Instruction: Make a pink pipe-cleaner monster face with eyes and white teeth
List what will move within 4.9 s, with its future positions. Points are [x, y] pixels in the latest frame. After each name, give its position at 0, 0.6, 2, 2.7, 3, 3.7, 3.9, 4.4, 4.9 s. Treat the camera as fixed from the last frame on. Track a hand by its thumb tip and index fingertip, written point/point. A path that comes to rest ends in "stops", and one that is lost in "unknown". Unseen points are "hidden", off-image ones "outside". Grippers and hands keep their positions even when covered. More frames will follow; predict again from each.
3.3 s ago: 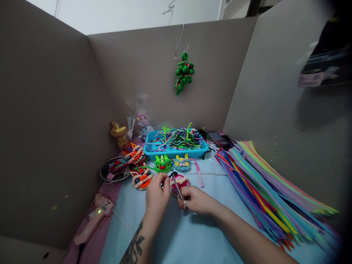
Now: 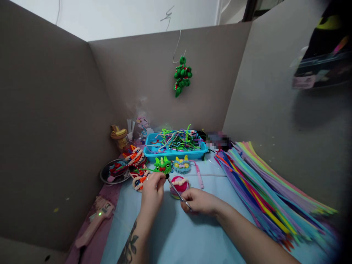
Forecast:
metal scissors: [180, 196] [179, 195] [182, 201] [181, 197] [180, 197] [178, 186] [178, 185] [177, 195] [181, 199]
right hand: [186, 211]/[187, 213] [182, 210]/[187, 213] [188, 219]/[186, 223] [187, 213]/[192, 213] [185, 213]/[192, 209] [183, 193]/[189, 196] [182, 195]/[189, 195] [177, 209]/[180, 213] [190, 221]/[182, 219]

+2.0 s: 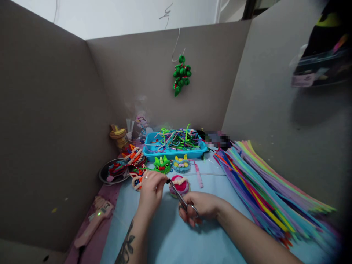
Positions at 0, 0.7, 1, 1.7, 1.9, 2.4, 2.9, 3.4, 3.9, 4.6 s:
metal scissors: [181, 200] [181, 196] [180, 196] [178, 185] [178, 184] [177, 194] [181, 198] [180, 200] [179, 198] [178, 196]
small black pipe-cleaner coil: [168, 181] [166, 181] [164, 180] [164, 172] [165, 172] [166, 176] [166, 176] [168, 177] [168, 177] [165, 179]
right hand: [188, 218]/[186, 222] [187, 212]/[192, 212] [184, 212]/[192, 208] [182, 193]/[189, 195] [181, 194]/[189, 194] [176, 209]/[180, 212] [190, 221]/[181, 218] [186, 220]/[184, 218] [186, 214]/[186, 215] [186, 213]/[189, 213]

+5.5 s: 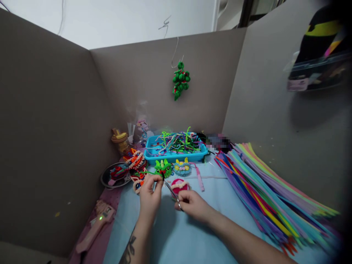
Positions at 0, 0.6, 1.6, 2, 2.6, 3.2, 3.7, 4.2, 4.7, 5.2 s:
metal scissors: [174, 195] [178, 195] [183, 188] [196, 181] [192, 177] [194, 178] [195, 178] [191, 184] [191, 178] [193, 177]
small black pipe-cleaner coil: [163, 177] [163, 178] [164, 178] [182, 189] [181, 188] [183, 185] [181, 185] [179, 187] [183, 187] [183, 186]
left hand: [161, 179]/[163, 183] [159, 179]/[161, 183] [162, 179]/[163, 183] [180, 191]/[180, 197] [179, 190]/[180, 195] [181, 189]/[182, 190] [179, 188]/[181, 189] [177, 189]/[178, 193] [182, 191]/[184, 196] [181, 190]/[182, 195]
right hand: [175, 207]/[184, 207] [183, 206]/[190, 211] [180, 205]/[180, 201] [182, 189]/[182, 192] [183, 188]/[185, 191] [184, 182]/[185, 188] [184, 184]/[185, 188] [181, 187]/[182, 191] [183, 186]/[185, 190] [183, 186]/[187, 190]

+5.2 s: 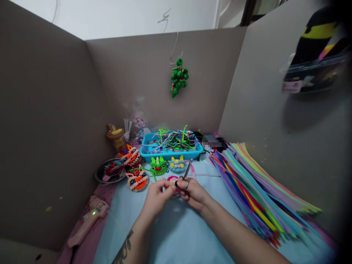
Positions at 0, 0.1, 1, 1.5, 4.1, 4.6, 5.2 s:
metal scissors: [186, 174] [184, 177] [187, 174] [187, 176] hidden hidden [202, 160]
small black pipe-cleaner coil: [177, 183] [177, 188] [176, 183] [176, 186] [158, 188] [161, 192] hidden
short black pipe-cleaner piece: hidden hidden hidden hidden hidden [148, 182] [163, 175]
left hand: [175, 187]/[175, 191] [176, 191]/[176, 195] [171, 183]/[171, 184] [174, 188]/[176, 184] [161, 192]/[157, 192] [148, 166]/[154, 175] [164, 175]/[163, 174]

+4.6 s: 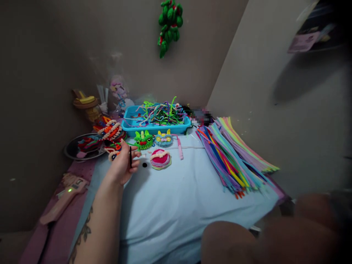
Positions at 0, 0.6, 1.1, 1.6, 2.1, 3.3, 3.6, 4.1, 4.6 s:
metal scissors: hidden [190, 130] [198, 138] [186, 147] [191, 143] stops
short black pipe-cleaner piece: [130, 157] [147, 148] [143, 150] [155, 154] [154, 156] [167, 149] [164, 150] stops
left hand: [129, 139]/[137, 149] [148, 149]/[148, 148] [146, 151]/[147, 149] [152, 157]/[154, 159] [152, 157]/[155, 160] [163, 152]/[165, 154] [160, 153]/[160, 154] [163, 155]/[166, 158] [159, 154]/[161, 157]

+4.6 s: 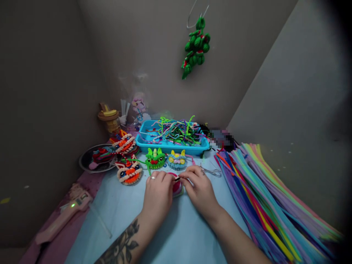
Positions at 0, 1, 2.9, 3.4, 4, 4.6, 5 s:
right hand: [184, 178]/[179, 177] [184, 179]/[178, 180] [189, 172]/[189, 171] [188, 173]/[189, 172] [187, 172]/[187, 172] [182, 177]/[178, 172] [181, 179]/[177, 181]

